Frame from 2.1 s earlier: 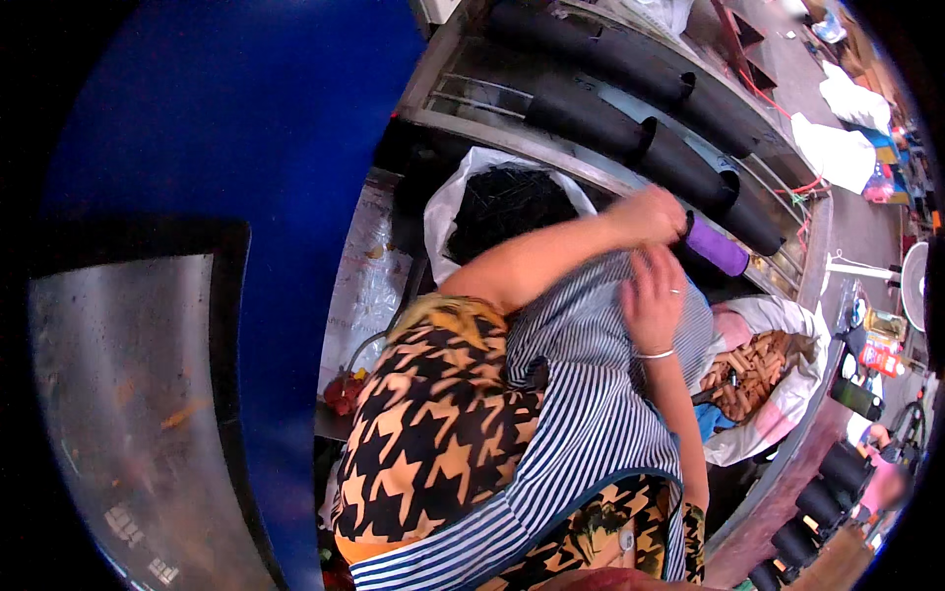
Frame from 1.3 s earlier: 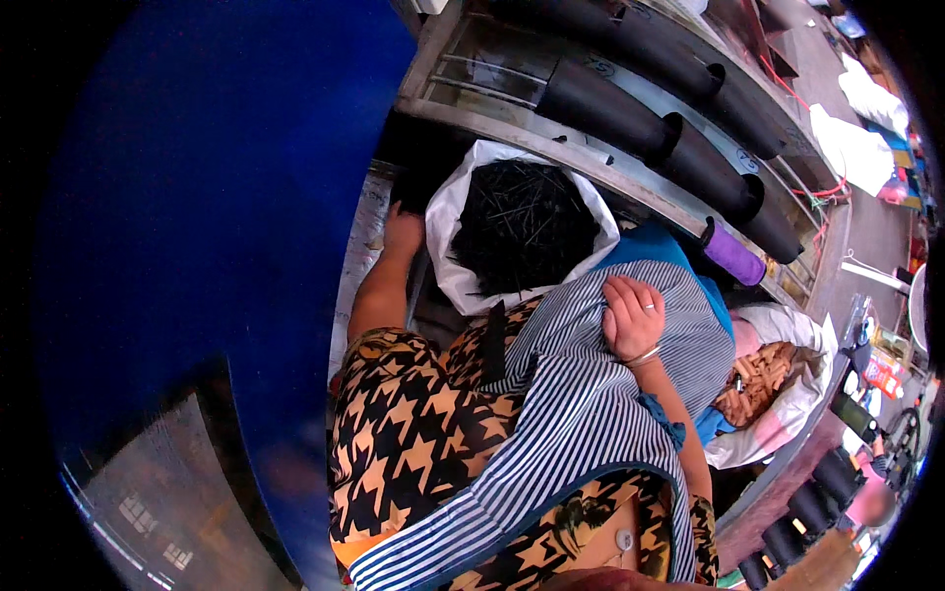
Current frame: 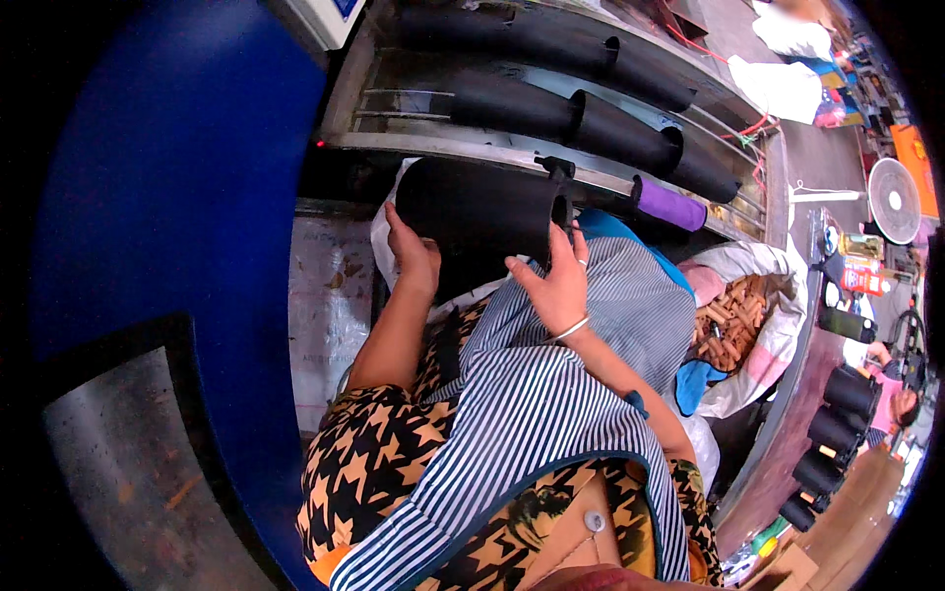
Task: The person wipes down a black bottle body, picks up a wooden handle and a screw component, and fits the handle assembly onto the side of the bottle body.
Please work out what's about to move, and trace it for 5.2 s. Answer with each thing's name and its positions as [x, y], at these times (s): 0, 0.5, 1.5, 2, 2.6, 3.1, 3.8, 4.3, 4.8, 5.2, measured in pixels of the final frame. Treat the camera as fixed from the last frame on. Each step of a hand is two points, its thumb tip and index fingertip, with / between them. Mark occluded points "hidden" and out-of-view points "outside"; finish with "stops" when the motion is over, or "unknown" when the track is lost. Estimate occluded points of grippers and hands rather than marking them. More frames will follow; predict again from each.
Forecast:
black bottle body: [480, 207] [461, 231] [394, 86] [411, 74] [442, 95] [431, 94] [387, 90] stops
left hand: [385, 203]/[404, 198] [394, 229]/[411, 218] [374, 94]/[345, 94] [380, 64]/[368, 51] [406, 89]/[409, 69] [396, 95]/[405, 76] [595, 63]/[587, 49] [594, 57]/[588, 50] [611, 89]/[629, 88] [586, 112]/[609, 106]
right hand: [513, 260]/[545, 216] [482, 298]/[493, 226] [556, 253]/[562, 243] [562, 254]/[568, 260] [539, 245]/[548, 250] [540, 240]/[548, 246] [564, 278]/[571, 263] [559, 274]/[567, 257] [563, 275]/[570, 264] [571, 277]/[577, 269]

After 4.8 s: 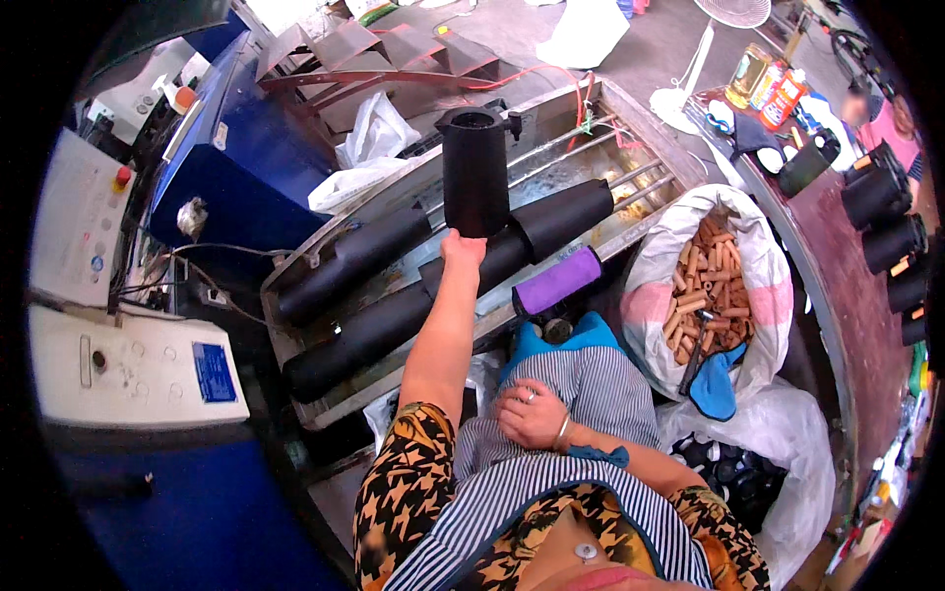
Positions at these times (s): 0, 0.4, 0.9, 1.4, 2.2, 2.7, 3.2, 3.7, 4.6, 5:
black bottle body: [475, 171] [458, 219] [458, 300] [459, 308] [508, 329] [467, 313] [625, 297] [711, 385] [723, 367] [661, 332]
blue and gray cloth: [716, 384] [716, 384] [716, 384] [716, 384] [711, 370] [729, 369] [717, 359] [741, 393] [751, 343] [662, 405]
left hand: [450, 226]/[462, 209] [442, 275]/[454, 251] [459, 332]/[469, 316] [458, 347]/[468, 345] [456, 306]/[443, 258] [463, 261]/[436, 243] [546, 311]/[538, 299] [625, 446]/[601, 425] [660, 449]/[674, 463] [563, 325]/[589, 315]
right hand: [506, 425]/[504, 415] [511, 423]/[511, 414] [505, 392]/[503, 360] [489, 354]/[455, 325] [688, 403]/[699, 383] [756, 372]/[746, 364] [738, 392]/[725, 354] [669, 428]/[708, 395] [750, 346]/[729, 302] [685, 347]/[656, 323]

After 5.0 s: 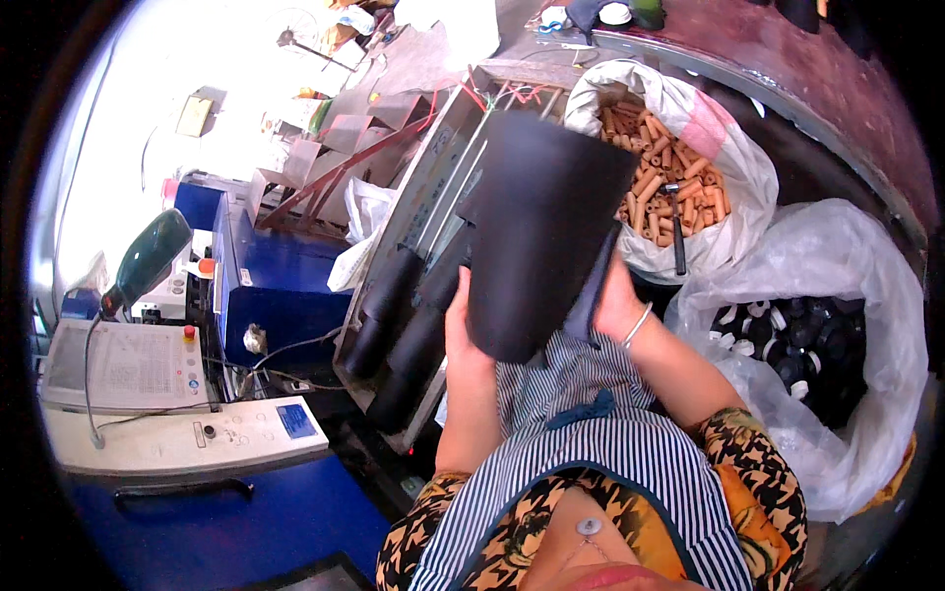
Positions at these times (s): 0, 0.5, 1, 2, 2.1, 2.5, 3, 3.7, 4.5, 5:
black bottle body: [540, 229] [583, 316] [564, 317] [572, 315] [570, 318] [572, 314] [576, 314] [590, 323] [582, 328] [573, 328]
blue and gray cloth: [594, 288] [640, 261] [716, 237] stops
wooden handle: hidden hidden hidden [609, 241] [595, 258] [541, 325] [547, 339] [522, 368] [523, 332] [514, 329]
left hand: [462, 269]/[488, 251] [495, 347]/[483, 323] [506, 341]/[497, 327] [513, 335]/[508, 318] [518, 336]/[511, 318] [533, 344]/[517, 327] [543, 349]/[526, 338] [531, 363]/[514, 352] [501, 346]/[497, 326] [494, 344]/[484, 321]
right hand: [593, 227]/[549, 224] [616, 284]/[604, 274] [678, 222]/[678, 213] [616, 259]/[593, 227] [600, 283]/[559, 250] [561, 331]/[539, 312] [548, 344]/[543, 331] [522, 378]/[539, 372] [832, 352]/[842, 353] [829, 351]/[845, 336]

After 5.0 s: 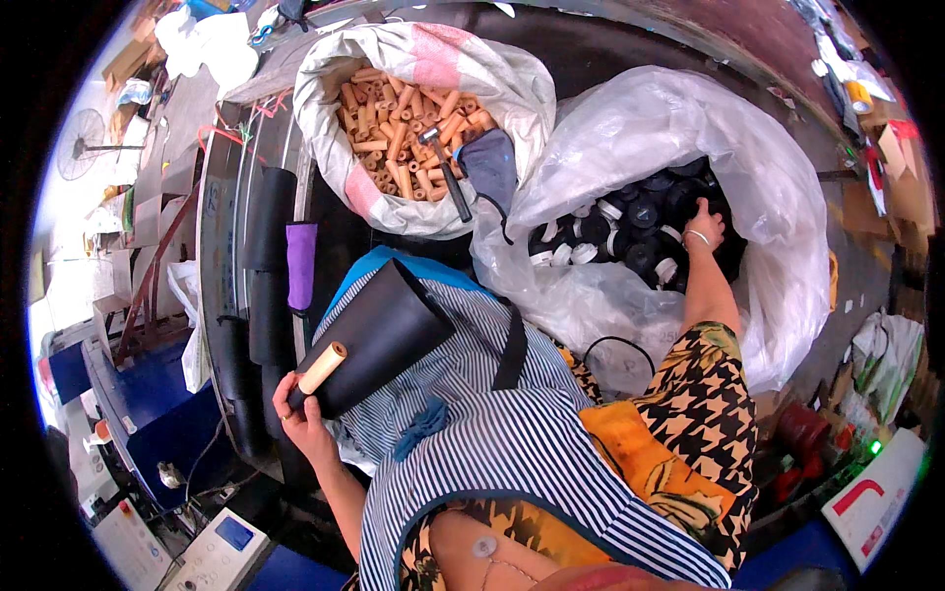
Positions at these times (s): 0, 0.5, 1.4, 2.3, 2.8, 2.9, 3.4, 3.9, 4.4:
black bottle body: [375, 335] [374, 332] [332, 350] [322, 360] [315, 383] [328, 424] [313, 342] [347, 343] [349, 349]
wooden handle: [320, 368] [327, 357] [288, 372] [385, 429] [264, 364] [286, 365] [254, 357] [272, 347] [286, 370]
black round base cap: hidden hidden [364, 270] [388, 271] [307, 378] [325, 422] [346, 271] [373, 268] [346, 263]
left hand: [311, 393]/[291, 376] [318, 383]/[298, 370] [283, 406]/[273, 392] [349, 468]/[342, 468] [263, 393]/[271, 375] [275, 385]/[293, 367] [258, 390]/[257, 381] [279, 383]/[267, 372] [293, 395]/[291, 381]
right hand: [689, 216]/[701, 195] [687, 228]/[698, 208] [393, 301]/[371, 254] [383, 250]/[362, 246] [362, 440]/[307, 404] [385, 495]/[324, 472] [335, 255]/[327, 249] [383, 271]/[364, 247] [526, 257]/[537, 261]

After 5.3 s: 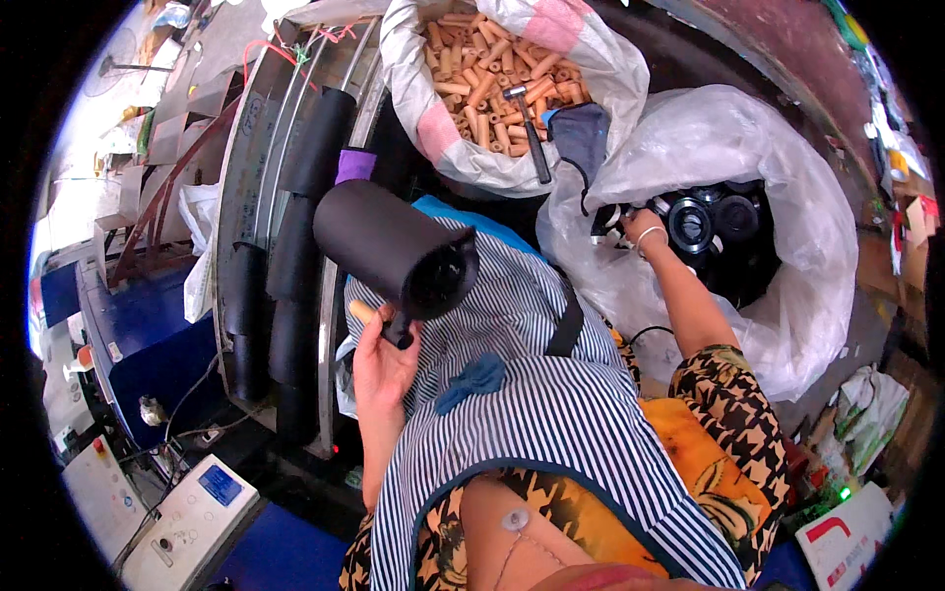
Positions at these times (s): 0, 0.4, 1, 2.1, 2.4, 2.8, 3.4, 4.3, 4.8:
black bottle body: [393, 248] [389, 250] [393, 235] [377, 231] [377, 232] [362, 233] [298, 229] outside outside
wooden handle: [363, 313] [365, 316] [374, 300] [369, 301] [373, 299] [364, 302] [357, 311] outside hidden
black lid with white ring: hidden hidden [435, 267] [419, 241] [436, 230] [423, 229] [436, 200] hidden hidden
left hand: [377, 315]/[386, 312] [379, 314]/[388, 309] [389, 294]/[406, 285] [384, 289]/[401, 280] [390, 283]/[406, 276] [381, 285]/[396, 279] [396, 289]/[368, 288] [391, 264]/[382, 271] [392, 263]/[383, 265]
right hand: [618, 220]/[630, 223] [613, 216]/[620, 220] [512, 228]/[503, 198] [489, 242]/[424, 258] [461, 269]/[453, 171] [461, 272]/[429, 173] [448, 201]/[431, 239] outside [397, 213]/[390, 199]

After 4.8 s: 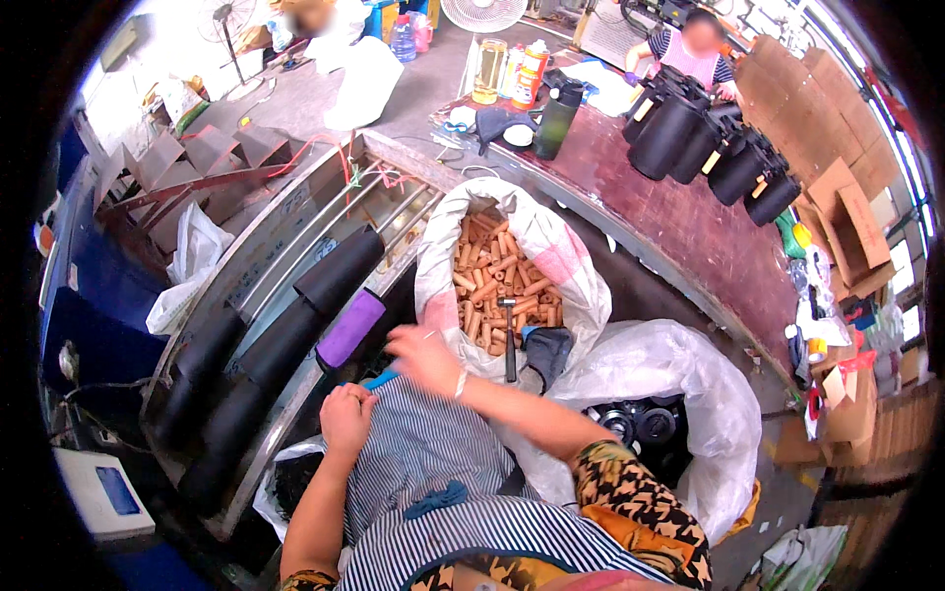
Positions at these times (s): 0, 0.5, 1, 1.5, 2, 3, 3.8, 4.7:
black bottle body: hidden hidden hidden outside [315, 579] [319, 557] [286, 531] [200, 434]
left hand: [371, 401]/[363, 399] [367, 399]/[365, 392] [384, 404]/[381, 391] [407, 466]/[402, 459] [306, 548]/[300, 550] [349, 562]/[338, 560] [277, 506]/[286, 494] [227, 461]/[223, 438]
right hand: [397, 363]/[395, 350] [364, 398]/[354, 379] [377, 405]/[366, 386] [416, 445]/[404, 427] [422, 453]/[409, 441] [425, 445]/[412, 432] [340, 531]/[311, 521] [362, 462]/[364, 453]

